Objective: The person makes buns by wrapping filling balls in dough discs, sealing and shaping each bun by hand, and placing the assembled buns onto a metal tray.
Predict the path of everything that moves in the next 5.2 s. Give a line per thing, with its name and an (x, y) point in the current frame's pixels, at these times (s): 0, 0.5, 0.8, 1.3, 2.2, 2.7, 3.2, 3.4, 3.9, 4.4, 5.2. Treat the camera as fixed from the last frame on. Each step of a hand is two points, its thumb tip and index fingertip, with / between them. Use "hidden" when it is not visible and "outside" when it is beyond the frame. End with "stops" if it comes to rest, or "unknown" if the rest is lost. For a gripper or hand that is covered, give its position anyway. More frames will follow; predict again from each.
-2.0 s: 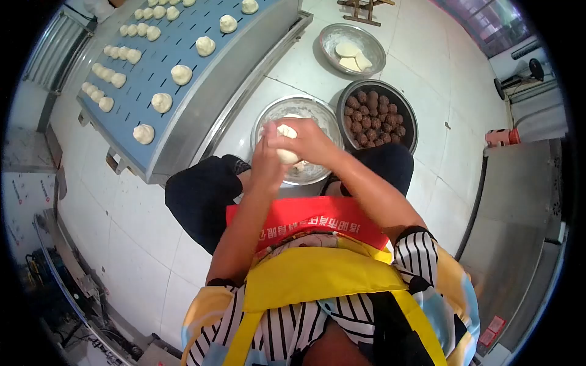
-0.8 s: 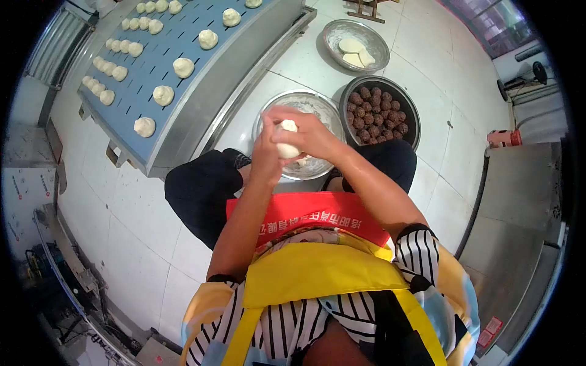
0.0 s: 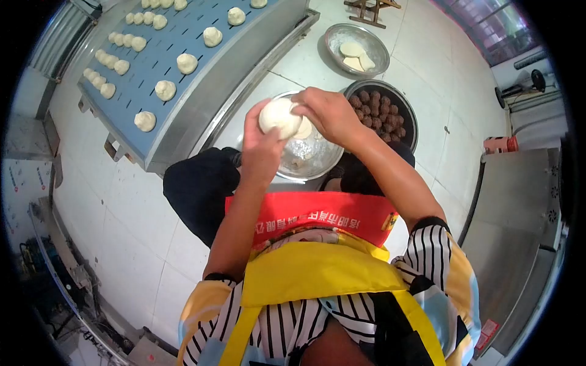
white filled bun: (279, 119) (277, 114) (286, 119) (288, 128) (293, 120) (288, 121) (284, 126) (283, 125) (283, 127) (278, 130) (270, 131)
small dough scrap: hidden (302, 100) (327, 90) hidden hidden hidden hidden hidden hidden hidden hidden
left hand: (258, 114)/(290, 106) (288, 126)/(292, 105) (296, 131)/(296, 109) (258, 109)/(296, 111) (259, 98)/(297, 102) (260, 98)/(297, 109) (253, 100)/(294, 105) (255, 102)/(290, 104) (251, 102)/(289, 104) (246, 108)/(285, 104) (231, 117)/(273, 110)
right hand: (295, 115)/(296, 105) (297, 95)/(298, 104) (319, 86)/(320, 96) (299, 145)/(289, 102) (278, 136)/(288, 99) (275, 147)/(276, 109) (273, 141)/(272, 108) (269, 137)/(272, 107) (270, 144)/(269, 111) (270, 154)/(264, 104) (270, 155)/(265, 110)

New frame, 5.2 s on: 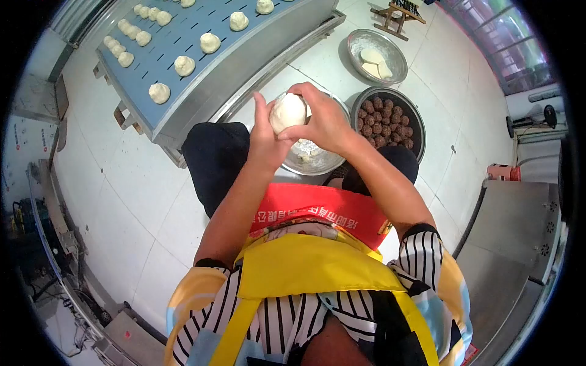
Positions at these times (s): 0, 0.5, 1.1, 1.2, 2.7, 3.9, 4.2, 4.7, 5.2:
white filled bun: (288, 114) (298, 96) outside outside outside hidden hidden hidden hidden
left hand: (251, 95)/(293, 95) (272, 65)/(309, 74) (247, 57)/(240, 33) (248, 58)/(240, 32) (246, 57)/(239, 34) (251, 54)/(242, 33) stops
right hand: (285, 137)/(287, 93) (303, 111)/(291, 80) outside outside outside outside (308, 61)/(310, 66) (306, 112)/(313, 107) (302, 130)/(304, 127)

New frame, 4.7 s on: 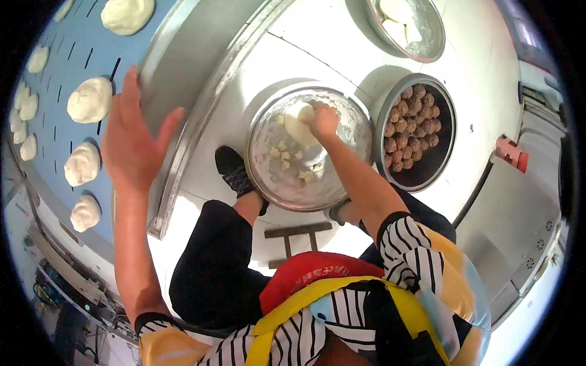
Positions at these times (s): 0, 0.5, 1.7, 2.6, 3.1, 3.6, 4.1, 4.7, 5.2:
dough disc bun wrapper: (300, 122) (311, 158) (344, 170) (390, 184) (343, 302) (321, 329) (332, 328) (332, 321) (327, 319)
brown filling ball: hidden hidden (404, 146) (425, 200) (351, 295) (321, 327) (330, 320) (332, 314) (328, 314)
left hand: (176, 108)/(135, 64) (169, 109)/(131, 75) (327, 153)/(344, 147) (369, 161)/(393, 154) (332, 308)/(355, 265) (321, 341)/(323, 308) (334, 332)/(325, 301) (330, 314)/(323, 288) (326, 310)/(318, 287)
right hand: (303, 118)/(313, 106) (307, 186)/(308, 173) (401, 146)/(410, 140) (419, 216)/(432, 183) (350, 301)/(355, 297) (344, 309)/(345, 302) (345, 317)/(353, 312) (346, 320)/(348, 315) (342, 320)/(345, 318)

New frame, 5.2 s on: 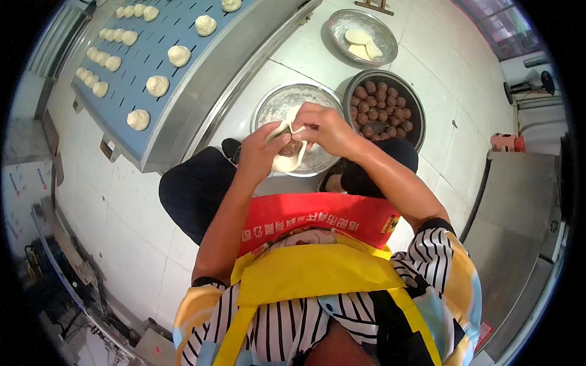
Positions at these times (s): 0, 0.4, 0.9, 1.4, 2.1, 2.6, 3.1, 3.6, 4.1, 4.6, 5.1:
dough disc bun wrapper: (287, 146) (284, 140) (285, 143) (285, 130) (287, 142) (288, 144) (281, 138) (280, 140) (281, 140) (280, 141) (275, 129)
brown filling ball: (289, 146) (287, 138) (287, 141) (286, 130) (286, 139) hidden hidden hidden hidden hidden hidden
left hand: (286, 137)/(281, 127) (283, 135)/(280, 121) (286, 136)/(283, 125) (283, 126)/(281, 112) (288, 135)/(288, 126) (282, 136)/(283, 124) (281, 131)/(281, 122) (279, 133)/(282, 121) (257, 126)/(277, 122) (256, 117)/(281, 121) (255, 107)/(274, 109)
right hand: (296, 137)/(297, 132) (297, 126)/(300, 123) (298, 138)/(299, 131) (297, 130)/(301, 122) (298, 138)/(300, 134) (295, 139)/(297, 135) (292, 146)/(294, 130) (291, 146)/(292, 133) (291, 142)/(291, 135) (286, 143)/(285, 133) (286, 132)/(285, 122)

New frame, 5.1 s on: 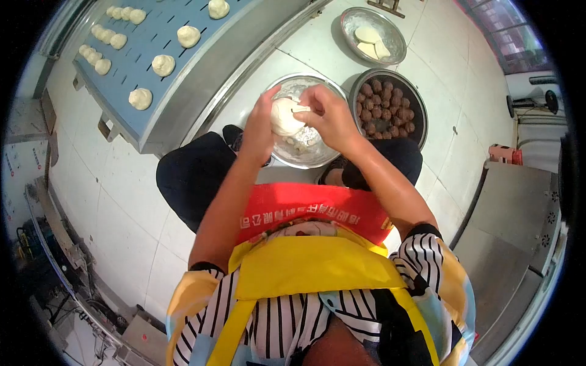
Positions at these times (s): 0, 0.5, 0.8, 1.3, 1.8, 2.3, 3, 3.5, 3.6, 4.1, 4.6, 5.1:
dough disc bun wrapper: (286, 116) (279, 136) (284, 130) (293, 135) (292, 125) (288, 122) (293, 134) (293, 133) (289, 128) (293, 134) (291, 130) (289, 126)
left hand: (267, 92)/(285, 96) (274, 92)/(290, 117) (267, 98)/(287, 109) (282, 99)/(300, 111) (261, 97)/(287, 94) (250, 98)/(283, 93) (270, 102)/(294, 107) (267, 100)/(292, 103) (262, 104)/(289, 105) (274, 102)/(296, 112) (291, 116)/(293, 107) (262, 105)/(286, 104)
right hand: (297, 120)/(298, 110) (283, 145)/(282, 130) (283, 130)/(279, 114) (276, 138)/(281, 112) (274, 126)/(276, 104) (272, 129)/(269, 98) (276, 137)/(272, 117) (274, 131)/(276, 117) (274, 125)/(277, 110) (274, 134)/(271, 121) (272, 129)/(270, 117) (272, 124)/(273, 110)

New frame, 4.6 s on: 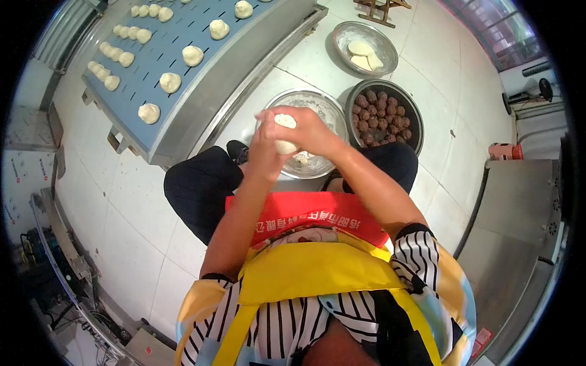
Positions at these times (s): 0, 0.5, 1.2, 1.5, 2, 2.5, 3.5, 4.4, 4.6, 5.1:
dough disc bun wrapper: (285, 134) (284, 133) (283, 132) (273, 130) (269, 122) (262, 117) (276, 128) (282, 114) (281, 117) (273, 116)
left hand: (284, 120)/(287, 114) (260, 114)/(281, 113) (260, 112)/(281, 113) (249, 113)/(266, 111) (249, 115)/(272, 103) (279, 123)/(262, 98) (240, 103)/(287, 103) (246, 102)/(285, 98) (251, 101)/(286, 107) (243, 96)/(282, 98)
right hand: (268, 133)/(267, 123) (268, 130)/(269, 119) (267, 130)/(265, 117) (269, 138)/(281, 116) (278, 119)/(281, 110) (276, 96)/(282, 101) (277, 151)/(268, 104) (266, 134)/(278, 96) (267, 140)/(272, 108) (258, 132)/(268, 99)

